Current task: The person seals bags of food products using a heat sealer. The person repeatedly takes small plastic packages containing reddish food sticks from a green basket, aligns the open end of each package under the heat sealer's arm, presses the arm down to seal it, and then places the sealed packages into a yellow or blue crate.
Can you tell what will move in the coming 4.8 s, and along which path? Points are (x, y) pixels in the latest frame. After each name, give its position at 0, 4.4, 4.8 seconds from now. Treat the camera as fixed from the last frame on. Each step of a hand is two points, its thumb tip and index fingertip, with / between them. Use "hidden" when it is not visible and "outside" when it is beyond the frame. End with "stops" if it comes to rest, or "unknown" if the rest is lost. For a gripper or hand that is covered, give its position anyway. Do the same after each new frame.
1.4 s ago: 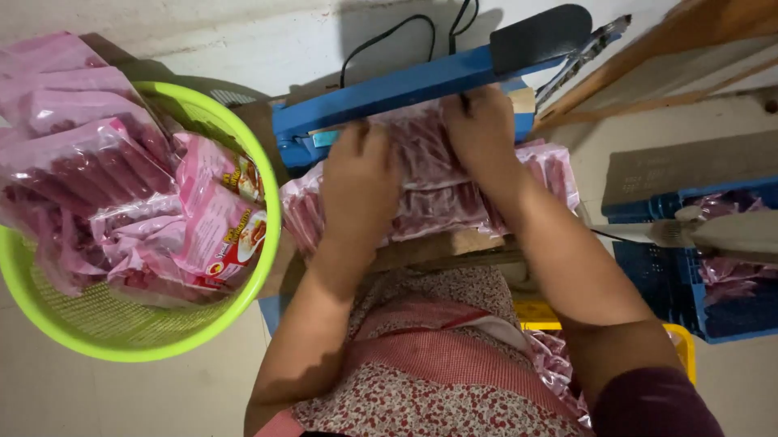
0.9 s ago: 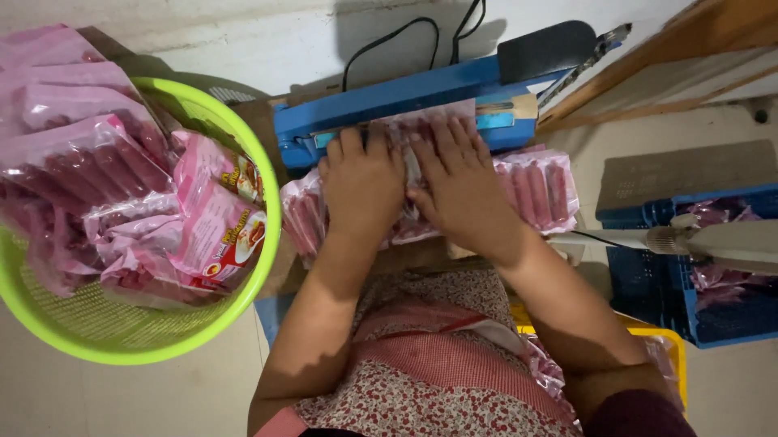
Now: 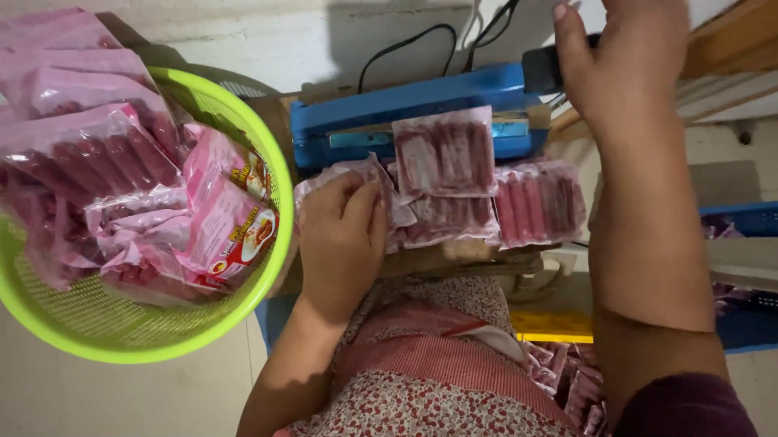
pink packet of red sticks: (91, 155) (328, 301) (381, 273)
left hand: (378, 200)/(374, 185) (229, 350)/(216, 409) (304, 296)/(262, 270)

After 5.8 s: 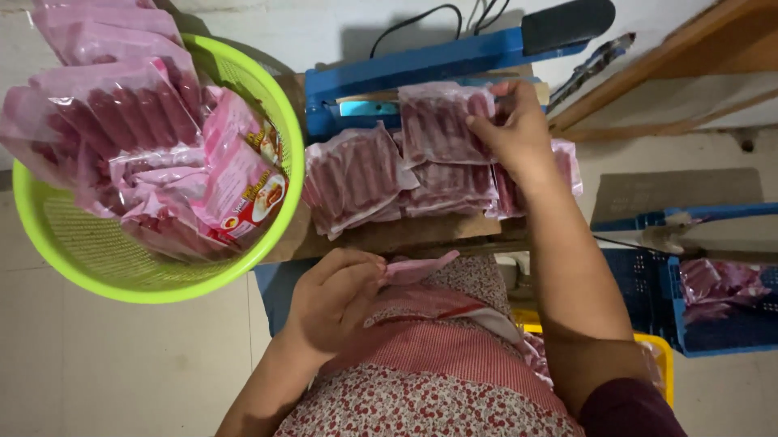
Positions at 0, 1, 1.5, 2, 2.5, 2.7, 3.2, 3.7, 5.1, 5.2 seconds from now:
blue heat sealer arm with black handle: (462, 53) (462, 53) (462, 53) (462, 53) (462, 53) (462, 53) (451, 79) (438, 90) (453, 54) (453, 62)
pink packet of red sticks: (447, 124) (535, 173) stops
pink packet of red sticks: (413, 268) (490, 217) (467, 195) (441, 130) (447, 123) (440, 121) stops
left hand: (378, 279)/(384, 274) (449, 199)/(446, 193) (432, 166)/(424, 169) (421, 140)/(410, 124) (408, 131)/(404, 111) (409, 154)/(406, 135) (415, 176)/(412, 168) (441, 206)/(441, 189) (128, 134)/(62, 103) (128, 131)/(66, 113)
right hand: (471, 121)/(495, 94) (507, 235)/(485, 183) (505, 160)/(492, 163) (472, 92)/(480, 111) (535, 84)/(538, 77) (653, 16)/outside (528, 21)/outside (533, 43)/(513, 16) (582, 40)/(612, 10) (546, 78)/(569, 60)

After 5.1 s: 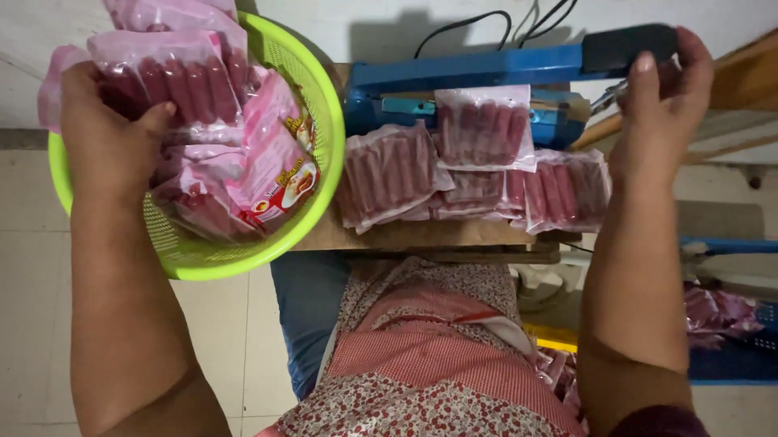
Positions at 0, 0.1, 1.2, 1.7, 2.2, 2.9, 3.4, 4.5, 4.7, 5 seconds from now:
pink packet of red sticks: (484, 127) (484, 127) (578, 194) (563, 190) (564, 243) (541, 285) hidden hidden hidden hidden
stack of pink sausage packets: (563, 195) (563, 195) (563, 195) (565, 197) (570, 234) (541, 293) (601, 336) hidden hidden hidden
pink packet of red sticks: (168, 83) (172, 81) (164, 94) (152, 99) stops
left hand: (172, 108)/(113, 70) (172, 105)/(116, 80) (170, 114)/(163, 112) (412, 272)/(411, 241) (554, 250)/(523, 222) (561, 315)/(540, 265) (579, 320)/(572, 277) (426, 280)/(427, 259) (389, 260)/(382, 234) (368, 230)/(329, 206)
right hand: (641, 65)/(676, 39) (599, 98)/(624, 83) (607, 194)/(635, 156) (593, 186)/(586, 163) (573, 268)/(613, 210) (569, 311)/(555, 262) (613, 309)/(619, 311) (556, 317)/(517, 287) (521, 278)/(496, 241) (476, 252)/(460, 224)

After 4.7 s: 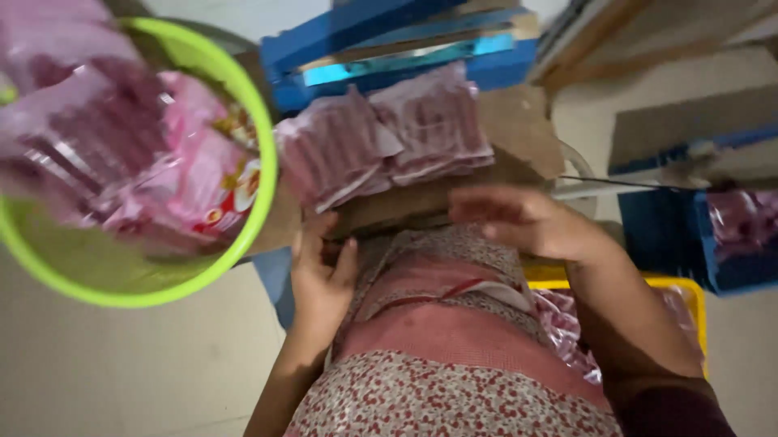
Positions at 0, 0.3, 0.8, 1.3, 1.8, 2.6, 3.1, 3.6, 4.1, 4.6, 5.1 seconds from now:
stack of pink sausage packets: (337, 149) (337, 149) (333, 147) (332, 149) (337, 213) (333, 227) (445, 267) (623, 290) outside hidden hidden
left hand: (352, 243)/(337, 218) (323, 218)/(280, 201) (330, 163)/(291, 159) (336, 169)/(305, 165) (332, 241)/(289, 215) (318, 257)/(283, 232) (406, 346)/(374, 266) (518, 314)/(519, 251) (407, 279)/(407, 250) (399, 274)/(396, 252) (321, 297)/(313, 268)
right hand: (487, 232)/(458, 198) (434, 215)/(415, 188) (359, 221)/(361, 175) (353, 186)/(349, 163) (372, 222)/(387, 193) (347, 259)/(344, 173) (474, 293)/(437, 244) (602, 256)/(622, 260) outside (638, 246)/(620, 236) (510, 261)/(476, 238)

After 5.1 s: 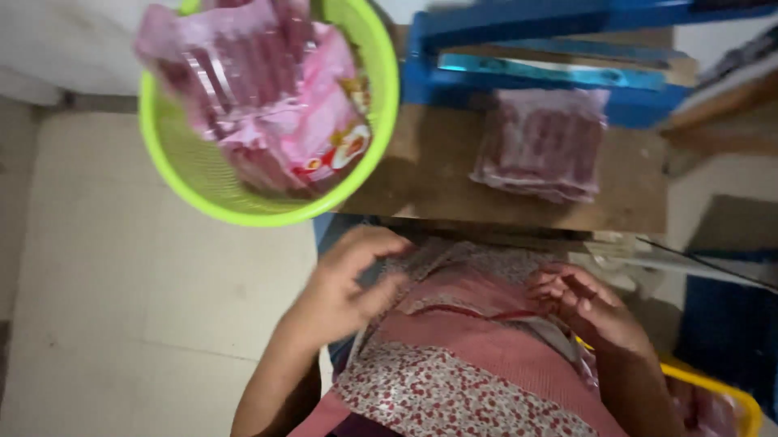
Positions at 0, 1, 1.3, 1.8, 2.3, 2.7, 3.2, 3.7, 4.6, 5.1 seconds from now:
blue heat sealer arm with black handle: (596, 15) (596, 15) (596, 15) (596, 15) (596, 15) (596, 15) (596, 15) (596, 15) outside (586, 27)
pink packet of red sticks: (241, 67) (247, 55) (237, 38) (499, 154) (536, 164) (559, 143) (554, 91) (551, 84) (551, 92) (551, 92)
left hand: (401, 273)/(402, 244) (225, 47)/(209, 44) (210, 49)/(198, 54) (435, 140)/(418, 143) (490, 136)/(483, 145) (511, 95)/(508, 101) (509, 52)/(491, 59) (516, 61)/(503, 56) (454, 149)/(456, 140) (453, 154)/(456, 146)
right hand: (581, 305)/(548, 271) (530, 276)/(515, 262) (510, 266)/(494, 244) (549, 188)/(552, 132) (599, 149)/(606, 144) (643, 112)/(635, 114) (615, 38)/(609, 52) (571, 82)/(585, 63) outside outside

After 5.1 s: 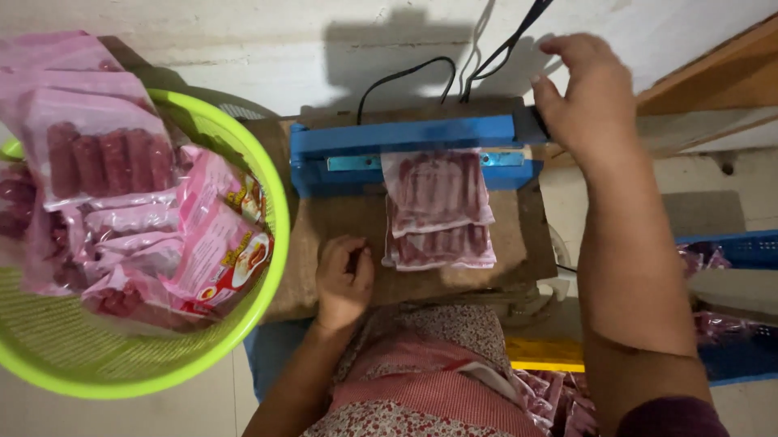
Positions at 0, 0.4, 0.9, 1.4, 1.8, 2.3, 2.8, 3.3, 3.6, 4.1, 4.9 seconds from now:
blue heat sealer arm with black handle: (452, 131) (436, 137) (448, 132) (456, 129) (457, 117) stops
pink packet of red sticks: (436, 188) (436, 188) (436, 188) (436, 188) (439, 184) (440, 185) (522, 207) (530, 240) (560, 239) stops
pink packet of red sticks: (103, 151) (103, 151) (103, 151) (103, 151) (103, 143) (107, 145) (122, 155) (220, 169) (450, 233) (468, 247) (453, 194)
left hand: (361, 251)/(363, 244) (367, 251)/(368, 242) (366, 267)/(365, 253) (161, 221)/(124, 180) (103, 165)/(21, 137) (106, 166)/(27, 149) (118, 177)/(75, 158) (223, 206)/(169, 203) (435, 271)/(404, 233) (450, 233)/(446, 227) (415, 180)/(388, 160)
right hand: (543, 85)/(541, 47) (548, 113)/(521, 76) (546, 93)/(540, 73) (560, 114)/(573, 99) (487, 182)/(491, 182) (452, 185)/(477, 179) (534, 214)/(539, 172) (543, 238)/(565, 218) (508, 265)/(519, 210) (511, 230)/(508, 222) (501, 154)/(495, 161)

